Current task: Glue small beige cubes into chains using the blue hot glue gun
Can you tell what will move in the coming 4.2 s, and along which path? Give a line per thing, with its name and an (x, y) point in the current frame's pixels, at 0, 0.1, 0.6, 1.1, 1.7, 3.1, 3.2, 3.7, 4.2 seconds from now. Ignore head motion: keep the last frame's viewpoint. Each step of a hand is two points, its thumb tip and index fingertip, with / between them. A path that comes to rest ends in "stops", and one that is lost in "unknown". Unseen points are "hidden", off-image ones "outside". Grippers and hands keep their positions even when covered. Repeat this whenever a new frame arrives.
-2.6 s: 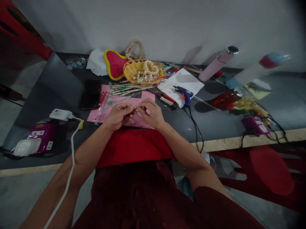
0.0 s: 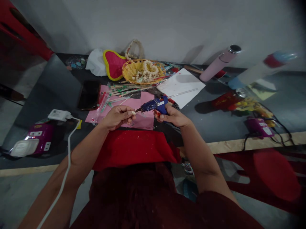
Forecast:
blue hot glue gun: (157, 104) (157, 104) (189, 88) (186, 94) (186, 96) stops
small beige cube chain piece: (133, 113) (133, 113) (127, 103) (125, 101) (126, 103) (134, 111) stops
left hand: (135, 114)/(134, 114) (135, 113)/(134, 113) (128, 104)/(128, 105) (126, 102)/(125, 104) (126, 104)/(127, 105) (135, 112)/(134, 113) (135, 112)/(134, 113) (134, 114)/(133, 117) (135, 113)/(134, 114)

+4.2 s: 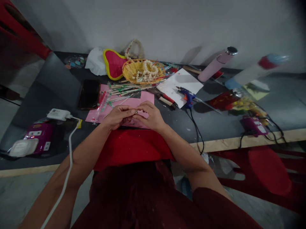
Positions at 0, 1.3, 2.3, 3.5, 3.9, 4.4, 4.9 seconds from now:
blue hot glue gun: (187, 95) (192, 88) (155, 103) hidden (181, 87) (180, 92) (180, 92)
small beige cube chain piece: (136, 111) (130, 107) (131, 109) (133, 110) (129, 104) (125, 102) (125, 103)
left hand: (136, 111)/(135, 113) (130, 107)/(131, 108) (130, 108)/(131, 109) (132, 109)/(132, 111) (128, 105)/(129, 107) (125, 102)/(125, 104) (125, 103)/(126, 105)
right hand: (133, 116)/(134, 111) (193, 94)/(193, 99) (157, 113)/(155, 110) unknown

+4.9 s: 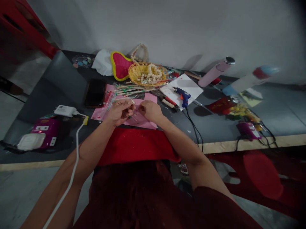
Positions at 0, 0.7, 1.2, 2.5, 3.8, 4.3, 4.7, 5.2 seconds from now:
small beige cube chain piece: (133, 102) (141, 110) (140, 110) (141, 111) stops
left hand: (134, 103)/(134, 105) (141, 110)/(140, 111) (141, 110)/(139, 112) (143, 111)/(140, 114) stops
right hand: (141, 109)/(141, 109) (145, 110)/(142, 110) (144, 113)/(141, 112) (141, 114)/(139, 110) (149, 110)/(150, 104) (152, 104)/(149, 104) (159, 100)/(157, 111) (147, 113)/(148, 99)

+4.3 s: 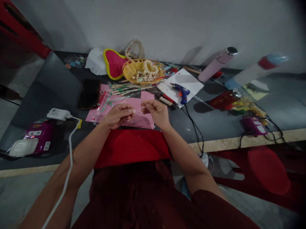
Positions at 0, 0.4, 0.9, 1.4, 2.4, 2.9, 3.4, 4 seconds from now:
right hand: (146, 103)/(143, 103) (153, 99)/(152, 110) (141, 113)/(142, 98) (136, 117)/(137, 113) (139, 111)/(141, 112) (138, 112)/(139, 112) (135, 117)/(134, 108) (137, 115)/(133, 112)

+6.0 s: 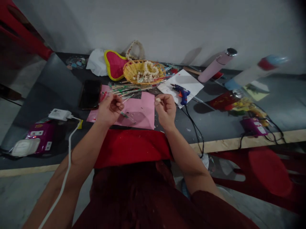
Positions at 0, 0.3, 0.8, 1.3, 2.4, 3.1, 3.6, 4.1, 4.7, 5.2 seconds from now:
small beige cube chain piece: (158, 100) (162, 95) (151, 68) hidden hidden hidden hidden hidden hidden hidden
red cloth: (134, 146) (134, 146) (134, 146) (134, 146) (134, 146) (134, 146) (134, 146) (134, 146) (152, 142) (173, 135)
left hand: (115, 92)/(118, 99) (113, 92)/(115, 95) (121, 100)/(121, 101) (124, 101)/(123, 100) (131, 146)/(136, 143) (120, 148)/(124, 145) (119, 135)/(124, 129) (122, 110)/(123, 112) (131, 112)/(132, 105) (119, 116)/(123, 110)
right hand: (156, 102)/(157, 100) (160, 96)/(163, 96) (154, 71)/(149, 68) (193, 66)/(193, 77) (184, 107)/(185, 99) (182, 109)/(185, 98) (138, 143)/(137, 133) (156, 140)/(155, 136) (180, 128)/(175, 125) (183, 124)/(183, 112)

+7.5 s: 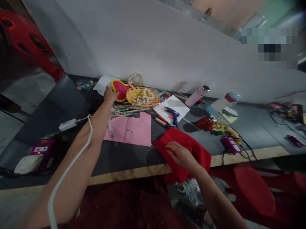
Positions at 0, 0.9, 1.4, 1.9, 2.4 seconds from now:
pink hand fan with yellow rim: (120, 90) (127, 106) (133, 122) (114, 171) (73, 177)
right hand: (169, 151)/(164, 148) (165, 149)/(161, 148) (175, 127)/(170, 122) (146, 150)/(146, 151) (134, 154)/(128, 152)

